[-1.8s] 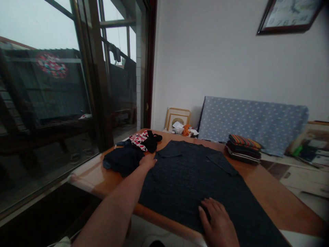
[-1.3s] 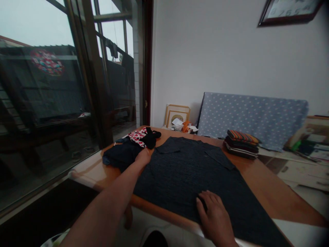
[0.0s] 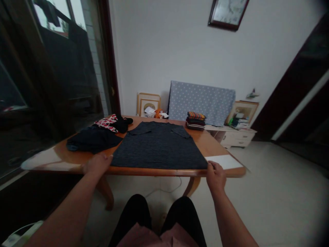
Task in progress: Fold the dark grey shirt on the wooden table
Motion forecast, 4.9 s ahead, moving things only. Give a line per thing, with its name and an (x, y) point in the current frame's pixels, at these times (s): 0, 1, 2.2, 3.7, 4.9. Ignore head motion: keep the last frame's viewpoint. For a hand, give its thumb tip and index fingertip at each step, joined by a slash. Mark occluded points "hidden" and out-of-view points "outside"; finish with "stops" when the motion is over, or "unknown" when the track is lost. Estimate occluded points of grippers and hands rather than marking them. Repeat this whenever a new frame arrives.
left hand: (113, 155)/(107, 160) (114, 154)/(111, 154) (133, 154)/(130, 152) stops
right hand: (210, 165)/(208, 162) (208, 162)/(210, 161) (190, 157)/(192, 163) stops

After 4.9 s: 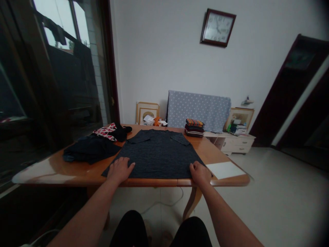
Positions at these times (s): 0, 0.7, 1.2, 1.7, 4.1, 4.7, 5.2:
dark grey shirt: (157, 151) (157, 151) (157, 151) (157, 151) (164, 153) (162, 153) (160, 158)
left hand: (134, 163)/(129, 160) (134, 164)/(130, 161) (133, 165)/(128, 163) (132, 165)/(128, 164) (147, 134)/(145, 130) (145, 131)/(145, 131) (137, 136)/(138, 136)
right hand: (192, 165)/(195, 169) (192, 164)/(194, 168) (191, 165)/(193, 170) (191, 166)/(192, 171) (178, 135)/(179, 132) (179, 134)/(179, 133) (183, 138)/(182, 137)

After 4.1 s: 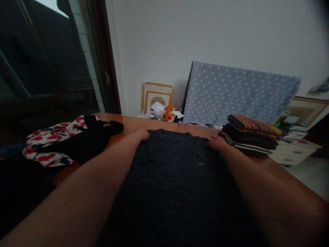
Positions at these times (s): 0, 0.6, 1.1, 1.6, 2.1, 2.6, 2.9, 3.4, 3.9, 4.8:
dark grey shirt: (180, 184) (178, 191) outside hidden hidden hidden hidden hidden hidden hidden
left hand: (149, 137)/(148, 130) (146, 134)/(146, 134) (115, 161)/(119, 159) outside unknown
right hand: (208, 144)/(210, 138) (213, 144)/(212, 142) (247, 179)/(242, 173) outside unknown

